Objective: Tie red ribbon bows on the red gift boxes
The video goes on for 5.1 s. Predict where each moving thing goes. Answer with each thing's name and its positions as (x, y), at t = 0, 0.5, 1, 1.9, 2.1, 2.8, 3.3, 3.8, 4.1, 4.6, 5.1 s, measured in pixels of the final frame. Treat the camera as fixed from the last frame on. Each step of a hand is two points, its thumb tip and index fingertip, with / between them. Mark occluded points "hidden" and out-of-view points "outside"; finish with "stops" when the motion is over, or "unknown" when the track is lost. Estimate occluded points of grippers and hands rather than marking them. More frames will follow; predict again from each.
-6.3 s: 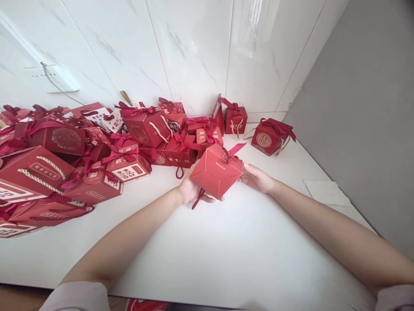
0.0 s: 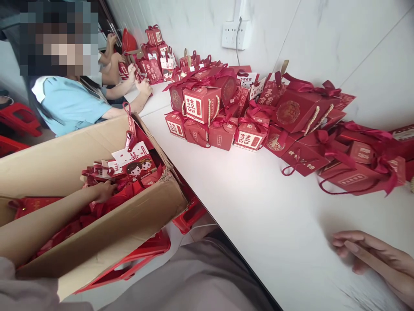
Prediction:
red gift box with round gold emblem and rope handles: hidden hidden outside outside outside outside (394, 194) (393, 217) (390, 244) (375, 236) (387, 204)
right hand: (347, 244)/(334, 238) (346, 243)/(333, 235) (342, 233)/(325, 232) outside outside outside outside outside outside/(393, 205) outside/(411, 261) outside

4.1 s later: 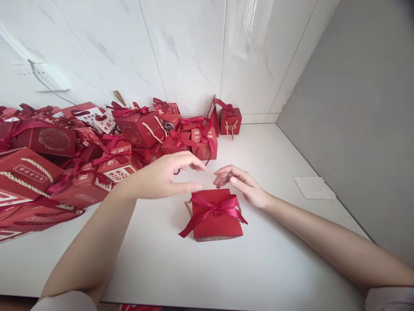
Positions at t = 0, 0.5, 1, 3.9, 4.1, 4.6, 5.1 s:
red gift box with round gold emblem and rope handles: (216, 214) (210, 215) (206, 185) (202, 197) stops
left hand: (201, 186)/(206, 172) (218, 204)/(208, 197) (208, 174)/(202, 176) (205, 186)/(180, 185) (207, 189)/(181, 184) (206, 197)/(182, 186) (208, 195)/(183, 187)
right hand: (230, 178)/(217, 176) (234, 191)/(240, 204) (229, 179)/(236, 187) (205, 236)/(214, 255) (212, 237)/(212, 261) (200, 252)/(202, 261) (198, 230)/(187, 235)

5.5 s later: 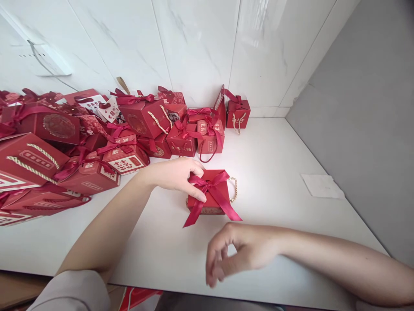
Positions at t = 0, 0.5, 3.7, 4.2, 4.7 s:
red gift box with round gold emblem and rope handles: (210, 192) (211, 201) stops
left hand: (210, 202)/(188, 183) (207, 212)/(196, 197) unknown
right hand: (216, 282)/(208, 286) (229, 188)/(221, 182) (234, 183)/(223, 171) (221, 215)/(203, 196) (220, 220)/(210, 196)

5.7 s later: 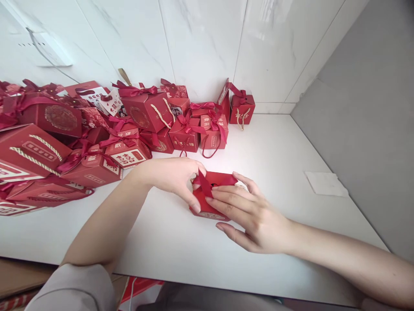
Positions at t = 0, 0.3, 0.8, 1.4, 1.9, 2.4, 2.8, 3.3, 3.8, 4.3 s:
left hand: (200, 212)/(201, 189) (198, 210)/(205, 187) (212, 184)/(197, 185) (213, 206)/(198, 188) unknown
right hand: (222, 225)/(207, 206) (221, 235)/(203, 219) (220, 240)/(202, 226) (233, 177)/(234, 180) (232, 183)/(234, 196) (230, 182)/(231, 193) (230, 180)/(237, 194) (231, 181)/(236, 195) (231, 181)/(234, 194) (231, 181)/(228, 192)

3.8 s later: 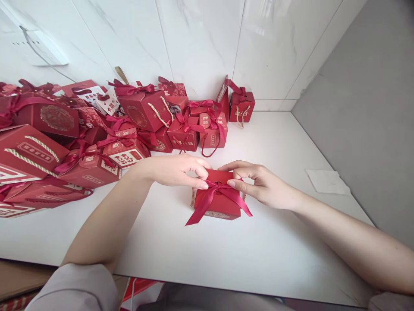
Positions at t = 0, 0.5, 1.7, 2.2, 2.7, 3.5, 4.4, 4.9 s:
red gift box with round gold emblem and rope handles: (218, 194) (217, 194) (227, 182) (228, 173) (227, 166) (226, 161) (220, 164) (219, 169)
left hand: (212, 188)/(189, 189) (209, 186)/(187, 185) (214, 201)/(225, 150) (219, 194)/(229, 165) unknown
right hand: (230, 181)/(233, 195) (230, 181)/(228, 192) (246, 152)/(232, 156) (246, 150)/(234, 155) (246, 152)/(236, 152) (229, 176)/(237, 139) (228, 182)/(230, 147) (228, 182)/(230, 147)

